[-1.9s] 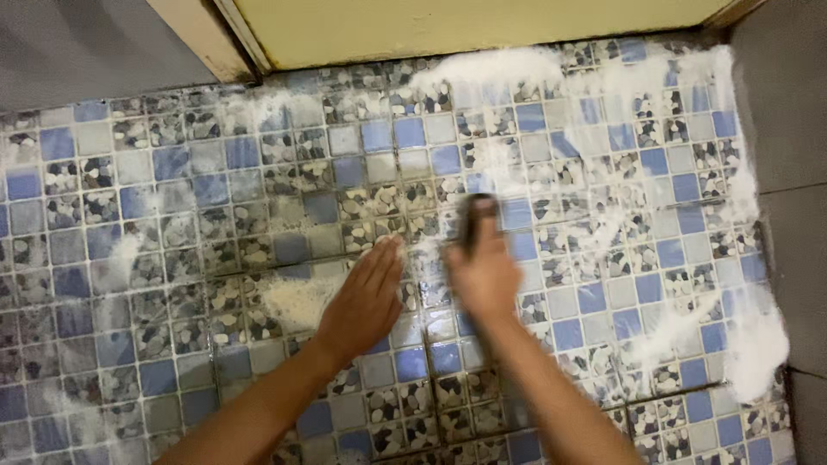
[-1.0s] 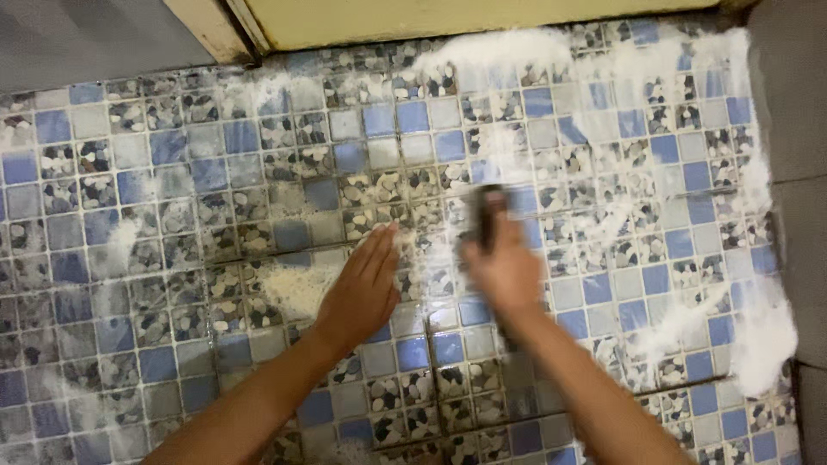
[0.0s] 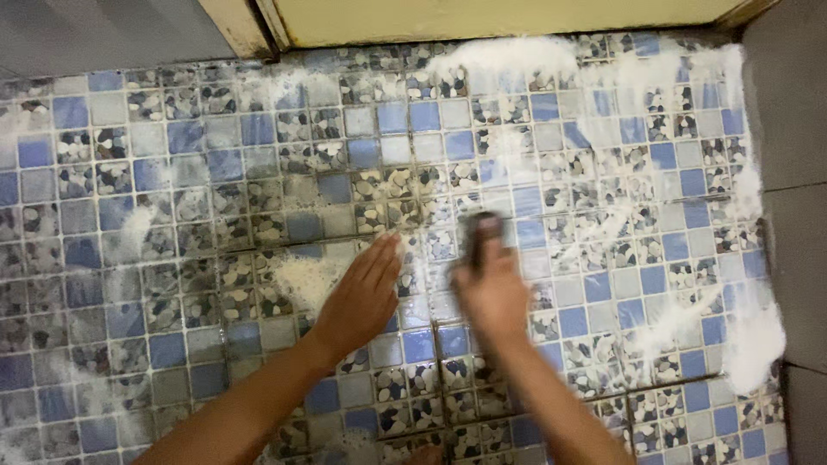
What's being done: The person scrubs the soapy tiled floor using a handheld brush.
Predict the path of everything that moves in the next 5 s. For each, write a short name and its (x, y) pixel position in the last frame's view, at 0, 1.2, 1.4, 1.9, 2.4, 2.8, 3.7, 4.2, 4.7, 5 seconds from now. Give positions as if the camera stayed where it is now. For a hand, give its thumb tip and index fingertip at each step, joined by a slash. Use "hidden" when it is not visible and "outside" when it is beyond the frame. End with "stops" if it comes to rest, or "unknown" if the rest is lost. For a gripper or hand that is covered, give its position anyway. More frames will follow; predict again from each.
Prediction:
black scrub brush: (483, 247) (441, 313) (439, 294) (448, 349) (457, 250) (464, 224) (551, 244) (473, 259) (429, 273) (577, 246)
left hand: (392, 288)/(397, 253) (381, 289)/(392, 256) (386, 292)/(395, 257) (387, 295)/(394, 260) (398, 298)/(402, 262) (402, 299)/(407, 263) (393, 299)/(397, 263) (400, 303)/(400, 265) stops
right hand: (461, 267)/(498, 228) (421, 325)/(438, 276) (425, 304)/(439, 259) (430, 354)/(439, 305) (441, 270)/(462, 225) (444, 243)/(461, 202) (527, 260)/(554, 225) (455, 277)/(479, 250) (417, 300)/(436, 260) (540, 254)/(579, 220)

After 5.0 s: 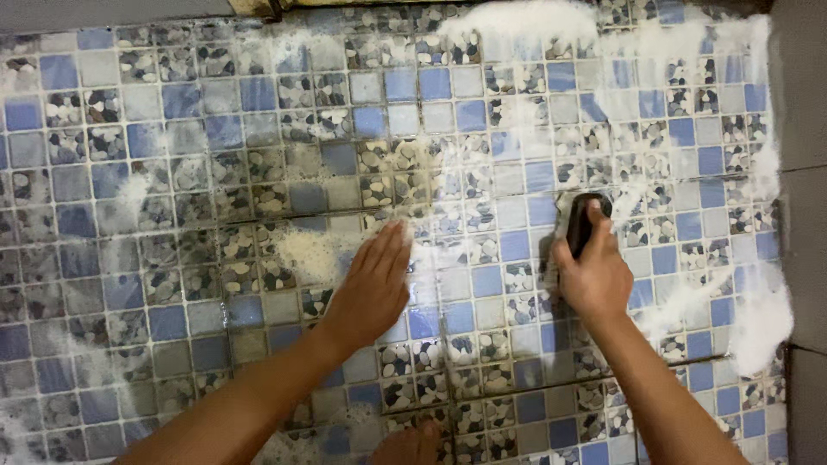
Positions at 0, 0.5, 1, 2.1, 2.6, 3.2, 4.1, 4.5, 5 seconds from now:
black scrub brush: (585, 227) (518, 251) (438, 268) (447, 280) (533, 258) (559, 258) (451, 276) (454, 303) (425, 207)
left hand: (403, 281)/(405, 240) (397, 290)/(402, 248) (400, 292)/(401, 251) (409, 305)/(412, 260) (406, 302)/(410, 264) (402, 300)/(408, 263) (409, 294)/(410, 254) (411, 289)/(411, 249) (392, 273)/(395, 234)
right hand: (546, 233)/(590, 200) (496, 265)/(528, 254) (425, 284)/(455, 254) (442, 293)/(467, 274) (502, 269)/(535, 253) (515, 270)/(547, 260) (446, 292)/(472, 274) (451, 308)/(474, 284) (405, 238)/(427, 184)

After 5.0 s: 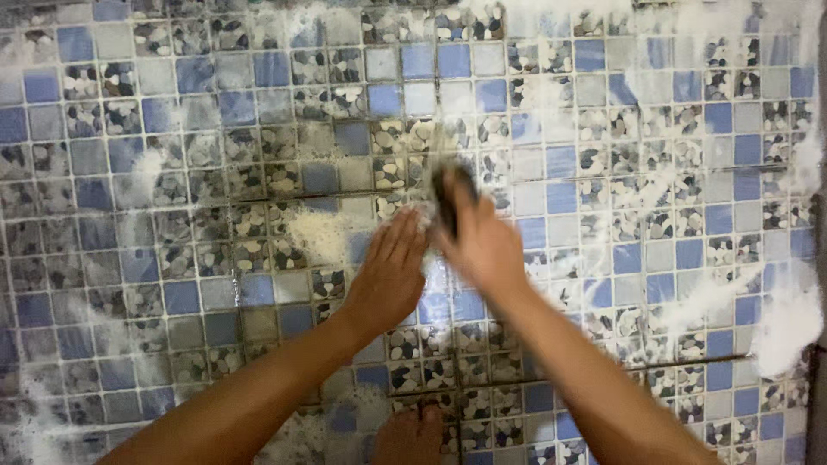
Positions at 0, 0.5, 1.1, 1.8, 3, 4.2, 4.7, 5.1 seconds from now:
black scrub brush: (454, 198) (452, 135) (465, 152) (509, 121) (541, 209) (638, 248) (509, 271) (566, 249)
left hand: (416, 265)/(421, 224) (410, 264)/(411, 222) (410, 264)/(417, 224) (441, 268)/(440, 229) (468, 255)/(467, 213) (469, 263)/(478, 219) stops
right hand: (431, 229)/(458, 174) (429, 174)/(455, 117) (439, 187)/(466, 135) (478, 159)/(512, 107) (519, 225)/(557, 185) (608, 261)/(649, 243) (503, 293)/(534, 268) (541, 271)/(583, 241)

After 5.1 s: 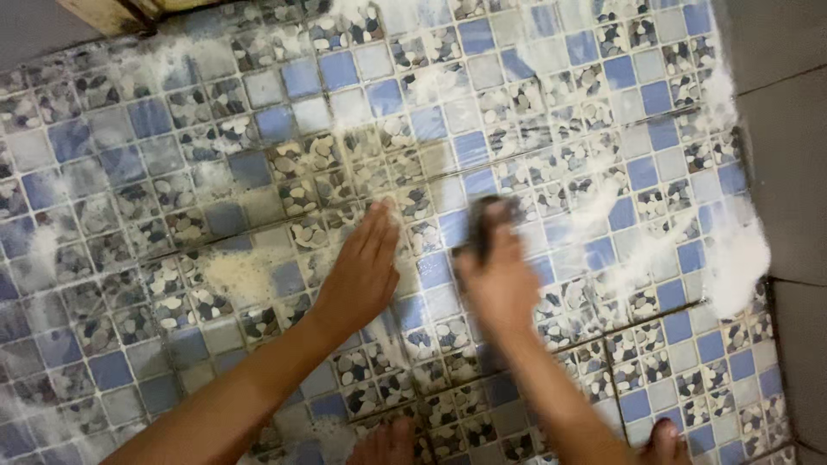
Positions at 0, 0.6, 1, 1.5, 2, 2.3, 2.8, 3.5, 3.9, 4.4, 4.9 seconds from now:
black scrub brush: (487, 230) (502, 216) (561, 219) (447, 266) (416, 278) (545, 225) (414, 253) (467, 140) (375, 198) (433, 193) (388, 50)
left hand: (394, 264)/(394, 226) (381, 269)/(382, 225) (384, 270)/(378, 230) (386, 274)/(382, 231) (386, 270)/(383, 230) (375, 275)/(375, 236) (360, 273)/(355, 232) (363, 255)/(355, 215) (360, 236)/(342, 192) (359, 224)/(345, 181) (353, 231)/(339, 186)
right hand: (468, 257)/(503, 219) (474, 239)/(509, 202) (531, 238)/(580, 210) (437, 294)/(462, 265) (414, 297)/(434, 260) (517, 242)/(557, 223) (410, 268)/(437, 245) (447, 162)/(478, 132) (371, 222)/(380, 160) (423, 221)/(437, 163) (363, 95)/(384, 25)

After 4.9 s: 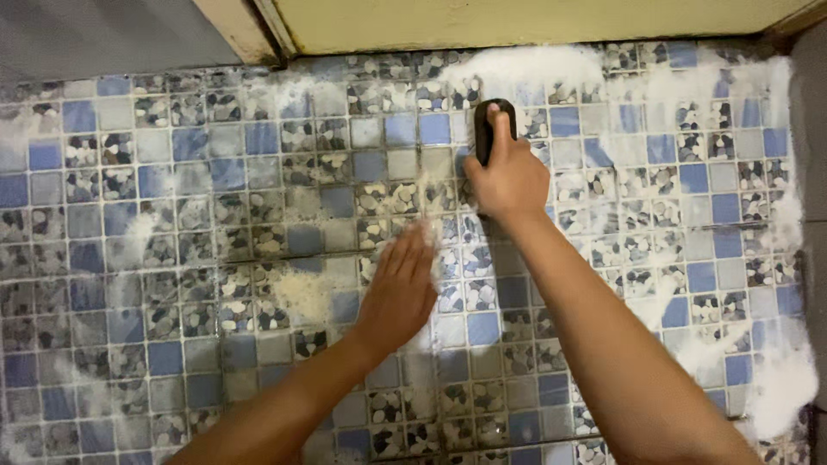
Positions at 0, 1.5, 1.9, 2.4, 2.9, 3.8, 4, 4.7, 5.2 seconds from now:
black scrub brush: (494, 133) (395, 267) (422, 212) (406, 385) (401, 274) (383, 357) (384, 200) (399, 198) (406, 244)
left hand: (431, 280)/(427, 237) (340, 342)/(336, 301) (353, 330)/(349, 290) (350, 322)/(349, 286) (341, 322)/(344, 285) (334, 320)/(334, 282) (334, 324)/(335, 286) stops
right hand: (464, 165)/(494, 113) (391, 300)/(405, 246) (399, 235)/(429, 189) (393, 397)/(406, 345) (388, 303)/(412, 251) (373, 373)/(382, 318) (362, 234)/(388, 182) (374, 235)/(404, 188) (384, 270)/(415, 221)

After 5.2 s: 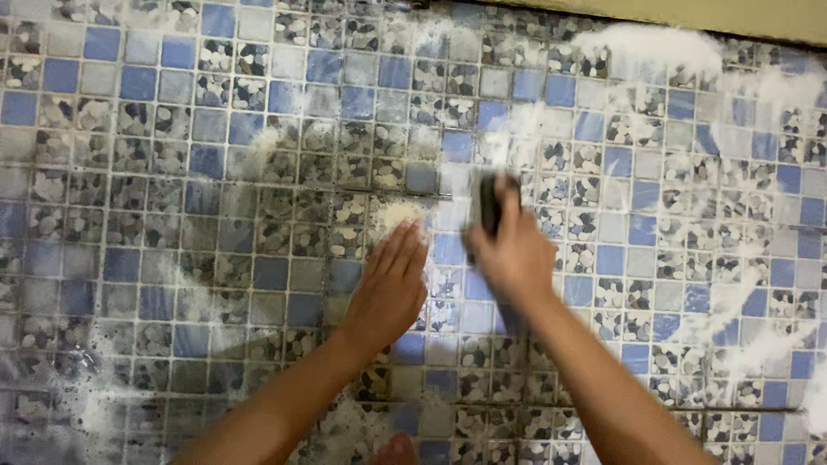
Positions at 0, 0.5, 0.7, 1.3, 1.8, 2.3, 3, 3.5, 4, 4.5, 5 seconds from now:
black scrub brush: (496, 205) (487, 340) (509, 190) (469, 269) (442, 331) (452, 200) (441, 252) (465, 155) (459, 219) (435, 358) (423, 244)
left hand: (419, 279)/(419, 241) (421, 281)/(424, 243) (419, 282)/(423, 247) (416, 282)/(418, 244) (407, 281)/(404, 244) (399, 282)/(396, 245) (393, 287)/(388, 253) (389, 284)/(386, 249) (387, 279)/(383, 243) (374, 305)/(373, 270) (374, 299)/(374, 263)
right hand: (471, 228)/(507, 184) (466, 348)/(492, 303) (478, 211)/(514, 165) (454, 284)/(483, 244) (434, 339)/(446, 287) (435, 229)/(460, 177) (429, 281)/(450, 232) (438, 185)/(467, 136) (441, 239)/(467, 199) (427, 378)/(429, 324) (415, 274)/(431, 222)

